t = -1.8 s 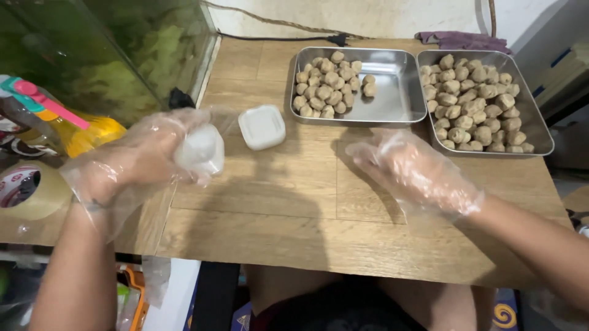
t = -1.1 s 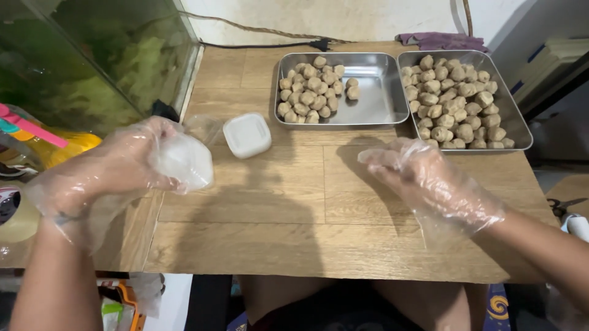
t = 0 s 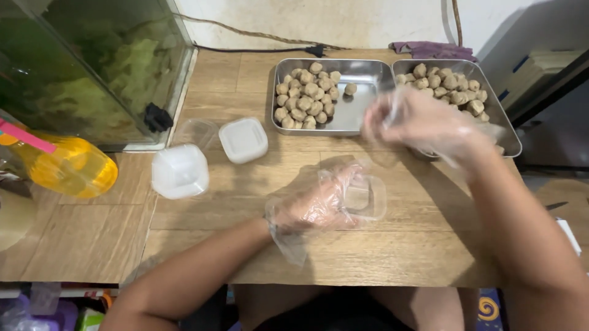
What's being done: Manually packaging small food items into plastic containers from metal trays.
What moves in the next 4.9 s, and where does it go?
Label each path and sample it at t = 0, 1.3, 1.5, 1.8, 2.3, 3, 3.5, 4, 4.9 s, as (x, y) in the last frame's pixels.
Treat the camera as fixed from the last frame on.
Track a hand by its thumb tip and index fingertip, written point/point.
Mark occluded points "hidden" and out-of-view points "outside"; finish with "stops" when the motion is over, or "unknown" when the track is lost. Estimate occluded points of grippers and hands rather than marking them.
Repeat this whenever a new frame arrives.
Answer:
small clear plastic container: (363, 197) (363, 194) (366, 195) (365, 193) (358, 185) (362, 185) (359, 185) (365, 185) (365, 185)
clear plastic lid: (197, 135) (197, 135) (197, 135) (197, 135) (197, 135) (197, 135) (197, 135) (200, 121) (273, 69)
left hand: (363, 230)/(367, 157) (357, 181)/(366, 175) (362, 197)/(364, 182) (361, 223)/(358, 188) (343, 170)/(360, 168) (353, 202)/(348, 169) (358, 199)/(353, 160) (220, 124)/(203, 126) (260, 72)/(259, 44)
right hand: (373, 151)/(366, 140) (364, 195)/(378, 194) (353, 133)/(368, 165) (325, 115)/(333, 115) (356, 181)/(360, 192) (315, 127)/(327, 122) (391, 184)/(389, 176) (383, 155)/(379, 156) (375, 167)/(375, 118)

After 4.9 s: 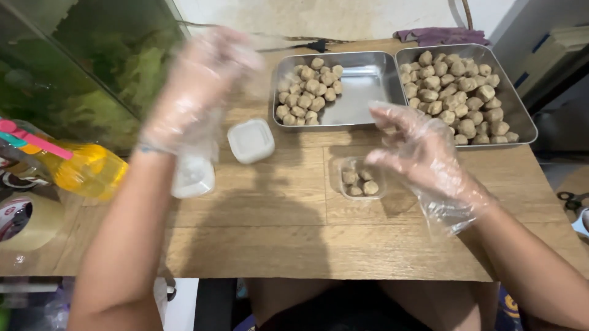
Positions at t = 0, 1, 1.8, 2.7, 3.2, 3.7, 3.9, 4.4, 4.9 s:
stack of clear plastic containers: (193, 177) (193, 177) (193, 177) (189, 177) (185, 192) (196, 181) (205, 176) (206, 168) (206, 168)
small clear plastic container: (362, 178) (369, 185) (455, 236) hidden hidden hidden hidden hidden hidden
small clear plastic container: hidden hidden hidden hidden hidden hidden hidden (348, 178) (360, 184)
clear plastic lid: (260, 69) (368, 178) (455, 231) hidden hidden hidden hidden hidden hidden
beige food ball: hidden hidden hidden hidden hidden hidden hidden (349, 97) (362, 186)
left hand: (250, 72)/(247, 45) (355, 181)/(350, 164) (197, 176)/(220, 154) (178, 199)/(185, 172) (173, 174)/(183, 162) (190, 154)/(191, 166) (198, 146)/(199, 159) (314, 147)/(319, 142) (349, 172)/(354, 162)
right hand: (367, 161)/(366, 111) (348, 160)/(347, 140) (305, 74)/(310, 90) (390, 138)/(395, 154) (342, 108)/(333, 106) (346, 110)/(341, 114) (344, 107)/(341, 104) (339, 106)/(337, 88) (350, 156)/(356, 154)

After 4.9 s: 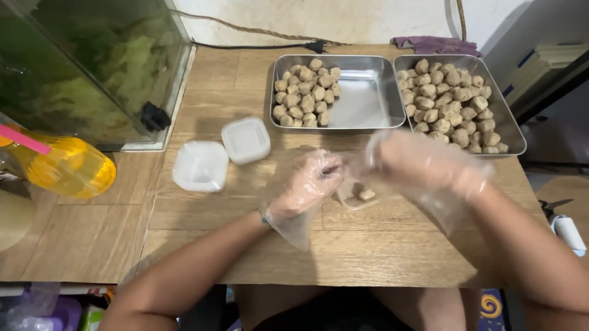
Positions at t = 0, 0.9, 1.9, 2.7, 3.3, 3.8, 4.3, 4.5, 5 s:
clear plastic lid: hidden hidden hidden hidden hidden hidden hidden (251, 129) (358, 153)
left hand: (347, 175)/(351, 165) (355, 216)/(355, 165) (354, 211)/(347, 165) (361, 200)/(359, 153) (349, 184)/(354, 149) (274, 183)/(246, 137) (259, 167)/(258, 121) (260, 150)/(264, 111) (382, 186)/(354, 128)
right hand: (353, 160)/(357, 158) (367, 178)/(370, 172) (331, 134)/(332, 123) (330, 108)/(331, 102) (363, 166)/(352, 164) (405, 124)/(414, 142) (396, 134)/(394, 135) (396, 135)/(401, 137) (358, 198)/(364, 125)

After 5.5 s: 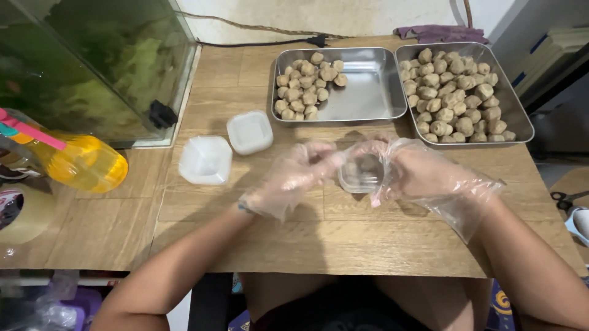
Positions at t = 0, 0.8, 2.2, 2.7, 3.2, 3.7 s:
small clear plastic container: (362, 175) (450, 221) hidden hidden hidden hidden
small clear plastic container: hidden hidden (193, 148) (363, 189) (365, 185) (361, 178)
clear plastic lid: (362, 169) (450, 216) hidden hidden hidden hidden
left hand: (342, 158)/(336, 143) (433, 211)/(421, 208) (186, 179)/(198, 134) (348, 228)/(370, 171) (358, 217)/(373, 150) (356, 211)/(353, 160)
right hand: (368, 194)/(366, 168) (311, 32)/(313, 45) (388, 126)/(388, 132) (340, 101)/(328, 95) (303, 107)/(311, 100) (358, 177)/(362, 176)

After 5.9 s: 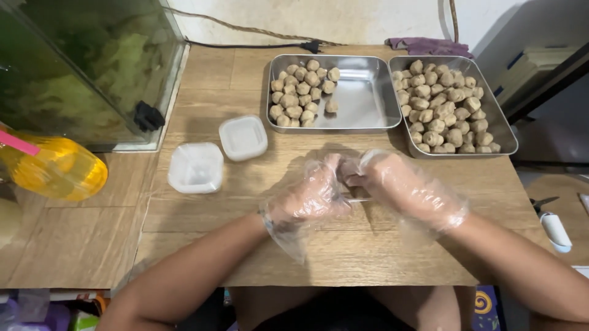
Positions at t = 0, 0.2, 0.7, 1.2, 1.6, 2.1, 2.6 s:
clear plastic lid: hidden hidden hidden hidden (248, 136) (248, 136) (336, 146)
beige food ball: (331, 106) (331, 106) (339, 116) (352, 192) stops
left hand: (351, 208)/(345, 172) (353, 213)/(347, 171) (345, 210)/(345, 161) (343, 199)/(344, 164) (249, 174)/(239, 124) (254, 175)/(256, 122) (347, 189)/(338, 116)
right hand: (380, 169)/(367, 154) (362, 151)/(351, 143) (329, 128)/(331, 113) (362, 166)/(365, 173) (369, 155)/(371, 148) (370, 159)/(371, 153) (360, 198)/(364, 124)

